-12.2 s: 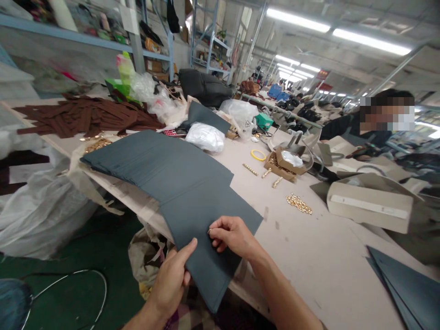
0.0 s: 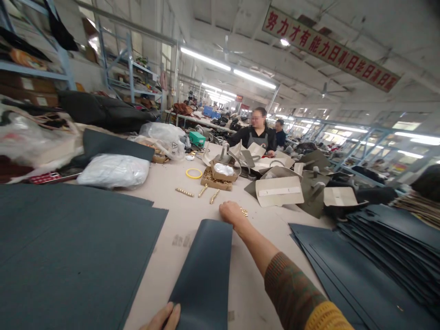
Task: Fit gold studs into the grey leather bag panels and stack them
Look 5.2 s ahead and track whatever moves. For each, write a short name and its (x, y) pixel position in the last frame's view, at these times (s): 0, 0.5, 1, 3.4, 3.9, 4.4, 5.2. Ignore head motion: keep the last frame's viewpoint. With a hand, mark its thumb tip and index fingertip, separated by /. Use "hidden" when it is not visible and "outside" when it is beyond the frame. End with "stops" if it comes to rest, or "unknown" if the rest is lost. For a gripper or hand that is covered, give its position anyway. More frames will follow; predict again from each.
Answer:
grey leather panel: hidden hidden (203, 306) (387, 284) (347, 289) stops

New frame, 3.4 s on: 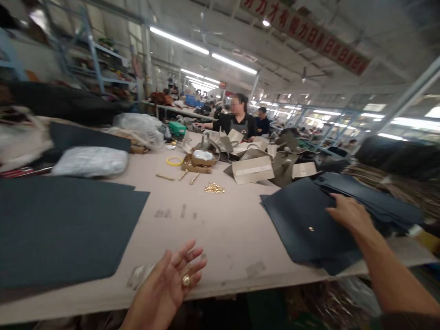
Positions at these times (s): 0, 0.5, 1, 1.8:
grey leather panel: (306, 220) (279, 226) stops
gold stud: (186, 280) (167, 284) hidden hidden
left hand: (163, 250)/(190, 244) (149, 256)/(175, 245) (132, 269)/(155, 252) (119, 271)/(122, 255)
right hand: (311, 196)/(312, 195) (179, 282)/(169, 285) (153, 290)/(141, 296) (128, 279)/(120, 290)

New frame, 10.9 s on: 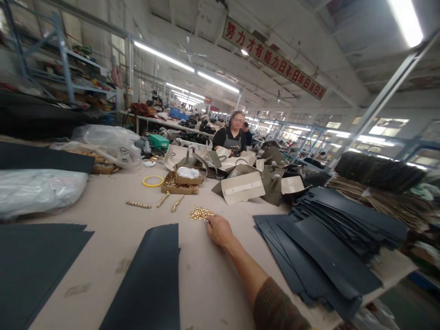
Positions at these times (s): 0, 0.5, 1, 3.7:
right hand: (209, 224)/(206, 221) (200, 223)/(203, 218) (194, 224)/(196, 229) (369, 253)/(368, 252)

